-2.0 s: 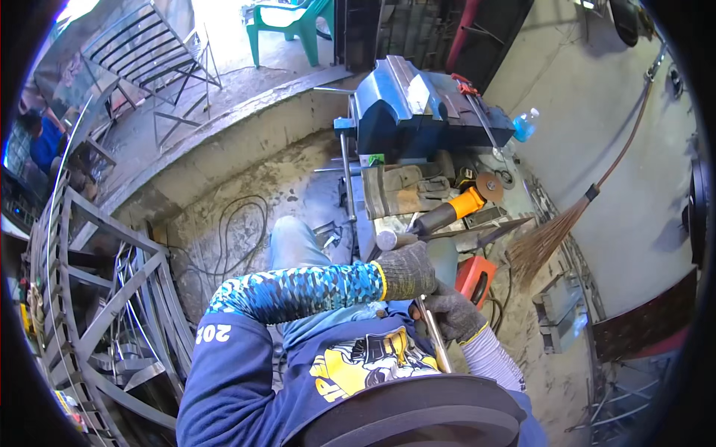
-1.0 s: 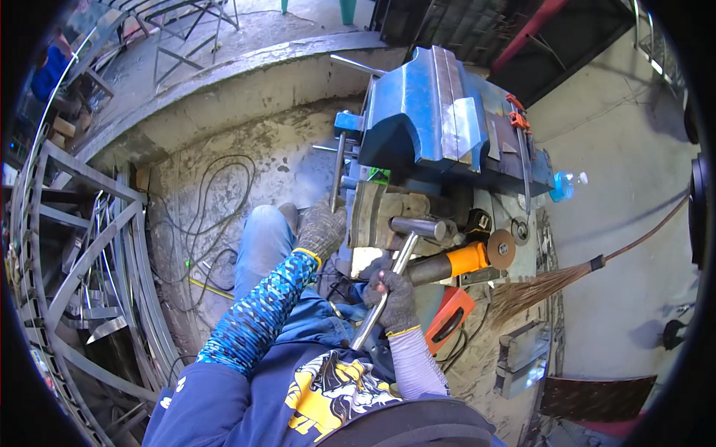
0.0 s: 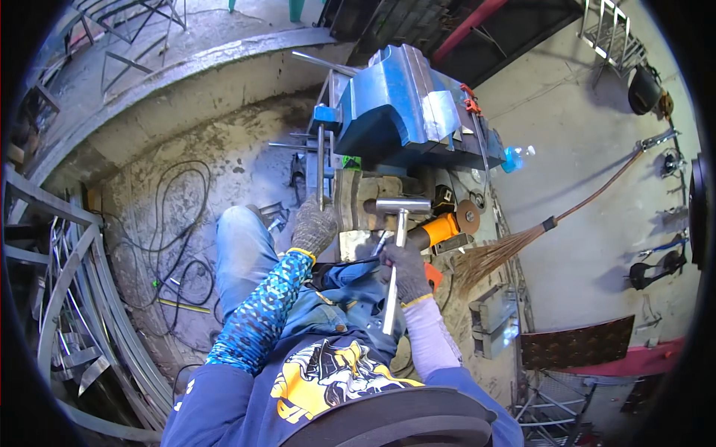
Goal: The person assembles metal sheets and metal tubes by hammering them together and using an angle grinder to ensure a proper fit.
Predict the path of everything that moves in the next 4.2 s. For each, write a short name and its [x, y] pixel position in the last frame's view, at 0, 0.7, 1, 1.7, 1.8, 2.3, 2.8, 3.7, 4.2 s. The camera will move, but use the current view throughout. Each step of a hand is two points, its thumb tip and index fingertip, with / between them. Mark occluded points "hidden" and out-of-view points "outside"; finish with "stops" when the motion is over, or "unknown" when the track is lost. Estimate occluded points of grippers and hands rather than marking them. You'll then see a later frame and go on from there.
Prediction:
steel T-shaped hammer: [401, 237] [483, 171] [485, 170] [479, 167] [492, 174] [428, 261] [418, 265] [423, 282] [441, 280]
left hand: [329, 205]/[326, 202] [333, 213]/[333, 212] [331, 211]/[331, 210] [327, 210]/[327, 209] [332, 209]/[330, 209] [317, 227]/[310, 213] [299, 196]/[291, 197] [308, 190]/[301, 192] [316, 232]/[310, 213]
right hand: [386, 246]/[390, 245] [480, 180]/[473, 171] [481, 181]/[473, 170] [470, 184]/[462, 175] [487, 184]/[479, 176] [413, 286]/[414, 274] [407, 289]/[404, 281] [409, 299]/[411, 292] [426, 296]/[427, 289]

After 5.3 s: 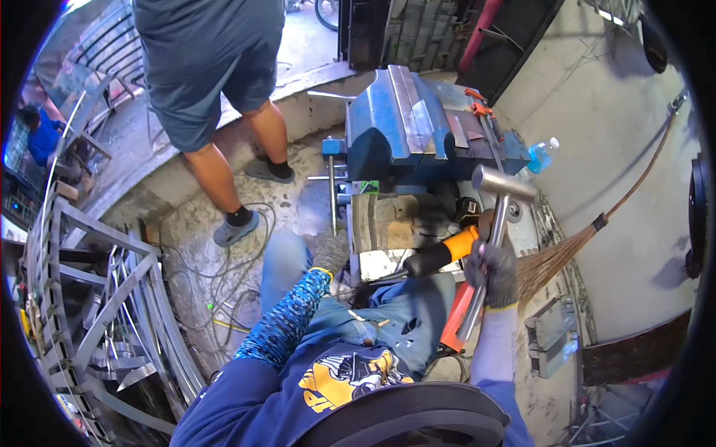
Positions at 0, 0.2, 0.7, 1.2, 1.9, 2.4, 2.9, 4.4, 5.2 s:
steel T-shaped hammer: [497, 228] [479, 167] [503, 157] [525, 165] [501, 150] [521, 147] [518, 144] [501, 139] [478, 130]
right hand: [478, 249]/[478, 238] [469, 184]/[466, 175] [496, 168]/[490, 159] [520, 171]/[514, 161] [488, 164]/[488, 173] [513, 158]/[508, 148] [506, 158]/[505, 157] [484, 168]/[484, 156] [479, 149]/[478, 137]

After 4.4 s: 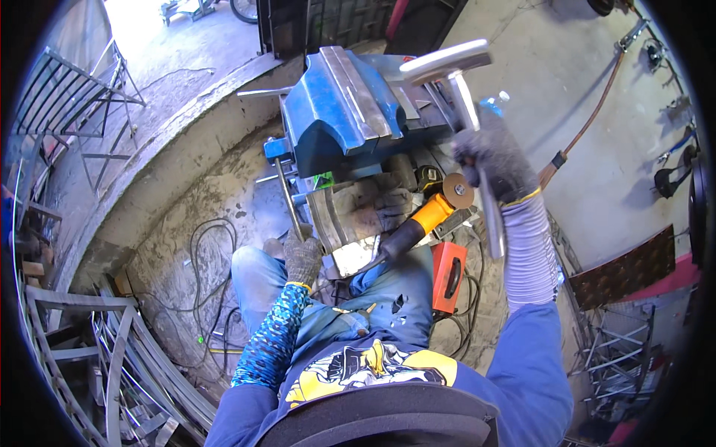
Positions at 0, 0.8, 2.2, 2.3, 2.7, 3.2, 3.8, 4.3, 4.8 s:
steel T-shaped hammer: [467, 110] [440, 103] [452, 66] [435, 78] [450, 59] [401, 103] [443, 71] [456, 58] [438, 83]
right hand: [454, 143]/[449, 129] [444, 123]/[439, 110] [446, 89]/[438, 79] [428, 109]/[422, 88] [437, 100]/[435, 79] [421, 117]/[420, 95] [435, 107]/[436, 82] [430, 107]/[434, 70] [435, 127]/[430, 102]

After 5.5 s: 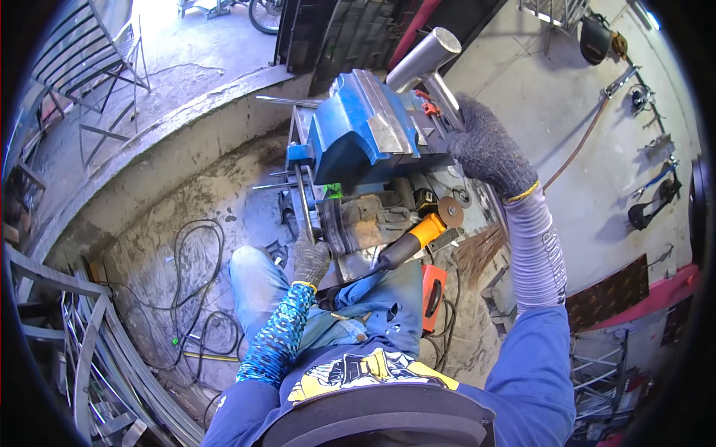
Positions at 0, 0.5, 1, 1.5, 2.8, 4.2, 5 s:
steel T-shaped hammer: [447, 105] [418, 122] [438, 92] [431, 99] [429, 128] [439, 157] [445, 149]
right hand: [445, 137]/[438, 111] [430, 141]/[430, 118] [433, 117]/[437, 100] [433, 125]/[430, 115] [444, 148]/[442, 132] [450, 183]/[447, 156] [456, 176]/[452, 145]

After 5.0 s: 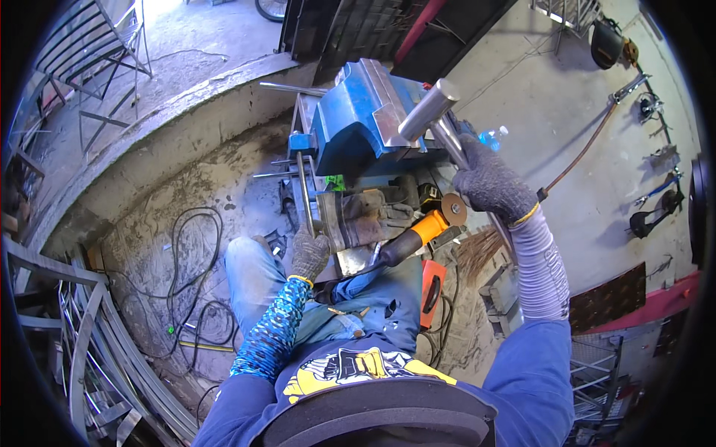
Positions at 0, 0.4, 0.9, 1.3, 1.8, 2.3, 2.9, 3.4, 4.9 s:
steel T-shaped hammer: [452, 145] [443, 128] [452, 111] [436, 117] [450, 108] [448, 289] [429, 299] [424, 298] [443, 104]
left hand: [322, 237]/[321, 228] [324, 236]/[322, 226] [326, 238]/[324, 228] [326, 238]/[324, 229] [322, 235]/[321, 227] [300, 229]/[292, 217] [276, 220]/[267, 216] [276, 221]/[265, 216] [318, 247]/[320, 239]
right hand: [462, 173]/[459, 141] [452, 160]/[442, 123] [448, 140]/[445, 119] [442, 131]/[440, 119] [449, 130]/[444, 115] [430, 295]/[434, 290] [421, 304]/[419, 300] [416, 307]/[414, 299] [434, 111]/[436, 80]

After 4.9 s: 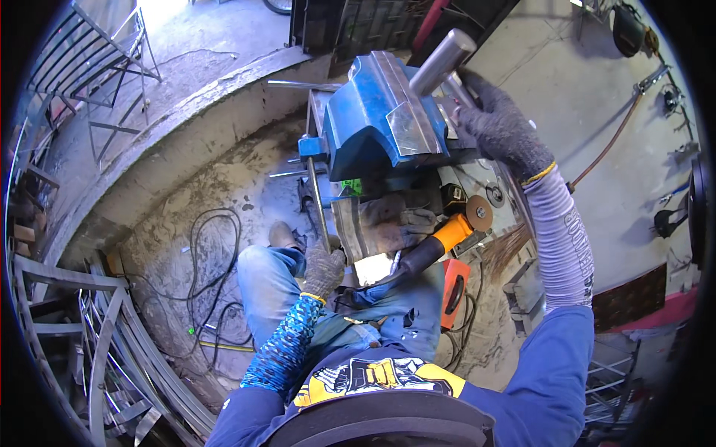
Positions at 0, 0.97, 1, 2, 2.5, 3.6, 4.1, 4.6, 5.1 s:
steel T-shaped hammer: [467, 101] [468, 99] [469, 100] [461, 156] [455, 309] [448, 311] [446, 309] [534, 233] [473, 113]
left hand: [336, 253]/[338, 245] [341, 248]/[340, 242] [342, 247]/[341, 241] [337, 244]/[338, 238] [318, 226]/[308, 213] [367, 87]/[383, 64] [384, 58]/[388, 41] [320, 180]/[286, 150] [333, 193]/[300, 158]
right hand: [456, 109]/[457, 72] [458, 119]/[451, 74] [462, 120]/[454, 73] [465, 168]/[458, 125] [438, 313]/[444, 302] [440, 313]/[442, 301] [440, 307]/[435, 311] [532, 231]/[525, 224] [463, 113]/[471, 91]

